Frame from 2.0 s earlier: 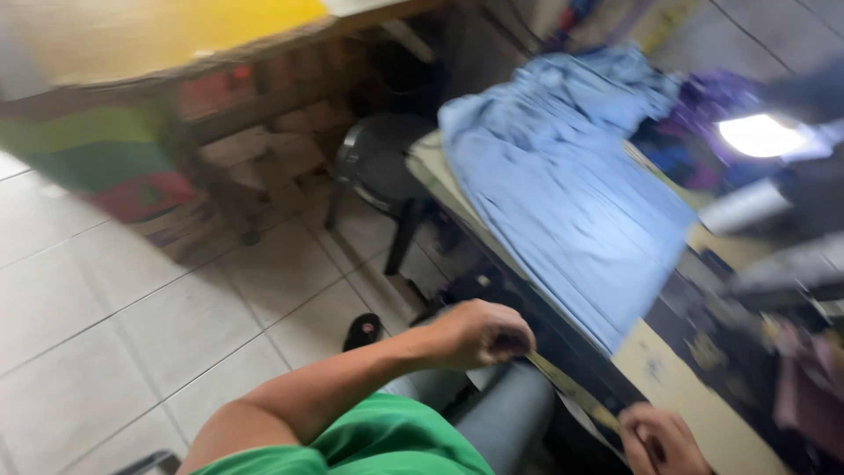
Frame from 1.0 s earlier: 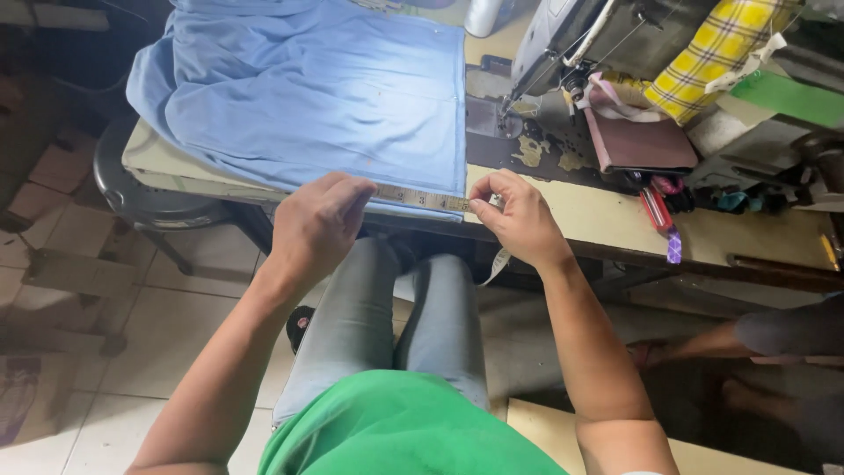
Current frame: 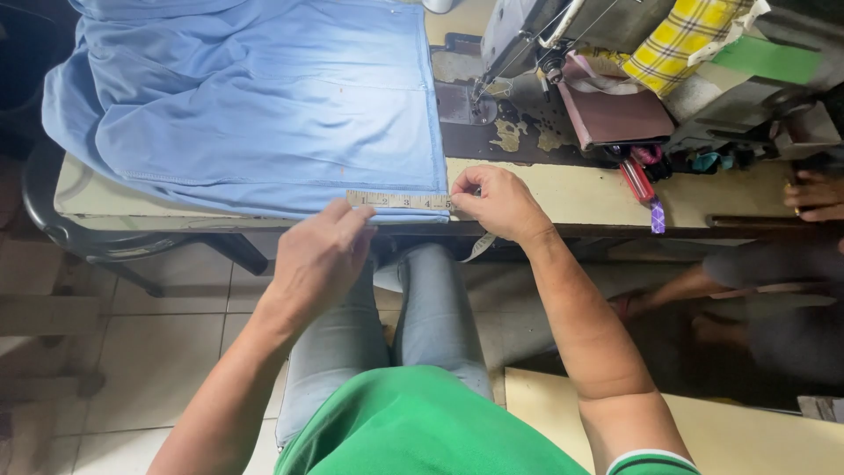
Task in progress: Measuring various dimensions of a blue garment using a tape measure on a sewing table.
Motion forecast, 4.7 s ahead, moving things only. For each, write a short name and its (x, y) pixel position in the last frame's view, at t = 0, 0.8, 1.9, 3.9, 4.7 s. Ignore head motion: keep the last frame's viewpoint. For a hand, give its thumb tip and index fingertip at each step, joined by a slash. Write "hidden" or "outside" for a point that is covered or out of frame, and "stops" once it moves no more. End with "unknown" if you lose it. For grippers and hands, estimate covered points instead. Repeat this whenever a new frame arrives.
tape measure: (409, 202) (404, 202) (402, 204) (346, 205) (326, 203)
left hand: (367, 231)/(372, 212) (370, 262)/(356, 202) (367, 259)/(355, 202) (327, 263)/(329, 195) (305, 263)/(311, 196)
right hand: (455, 201)/(453, 202) (452, 201)/(451, 201) (451, 203)/(451, 206) (367, 193)/(360, 184) (344, 197)/(323, 186)

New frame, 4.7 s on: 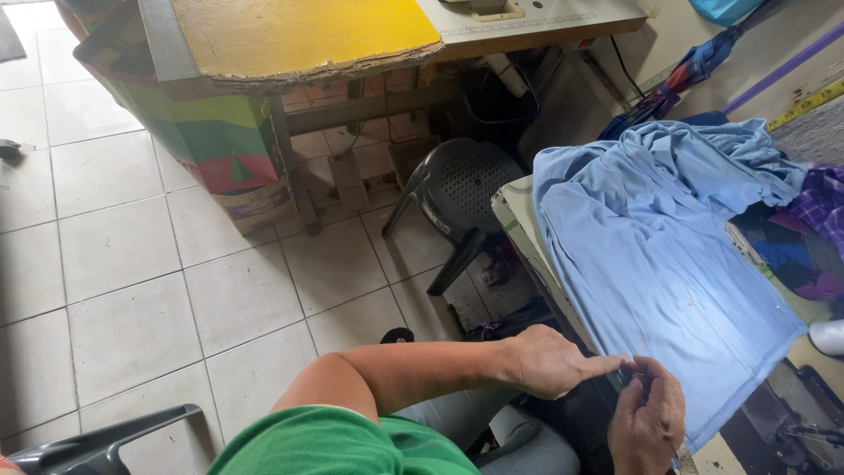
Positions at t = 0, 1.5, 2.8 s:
tape measure: (629, 371) outside (701, 474)
left hand: (571, 377)/(626, 356) (626, 352)/(632, 342) (624, 354)/(626, 356)
right hand: (642, 382)/(639, 360) (630, 384)/(628, 373) (628, 383)/(621, 371)

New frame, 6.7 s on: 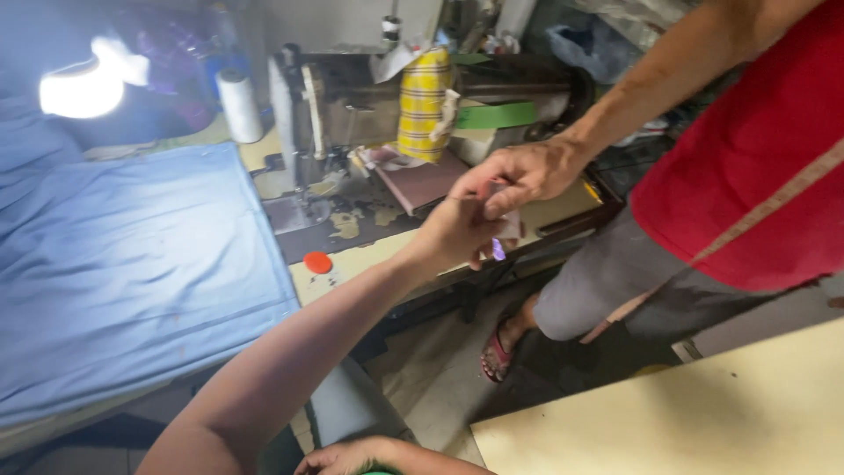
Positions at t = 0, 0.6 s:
left hand: (502, 219)/(513, 213) (453, 295)/(466, 297)

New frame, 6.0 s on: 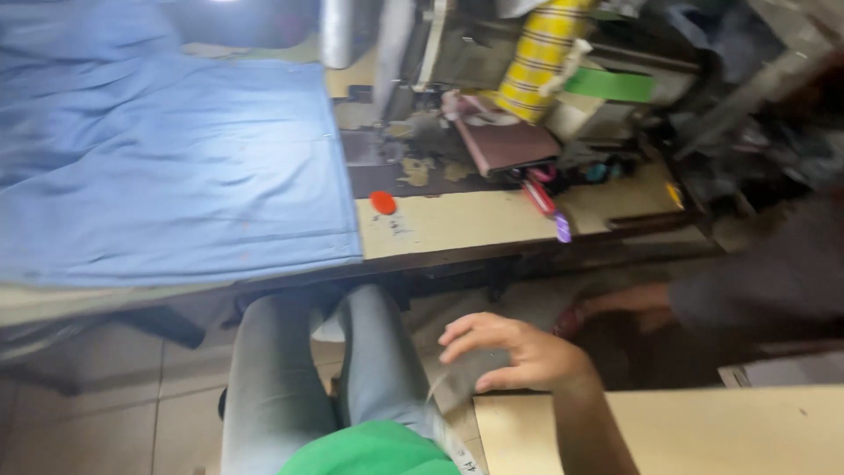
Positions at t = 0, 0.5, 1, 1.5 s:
right hand: (483, 379)/(461, 352) (560, 293)/(562, 264) (555, 231)/(553, 220) (510, 208)/(512, 207)

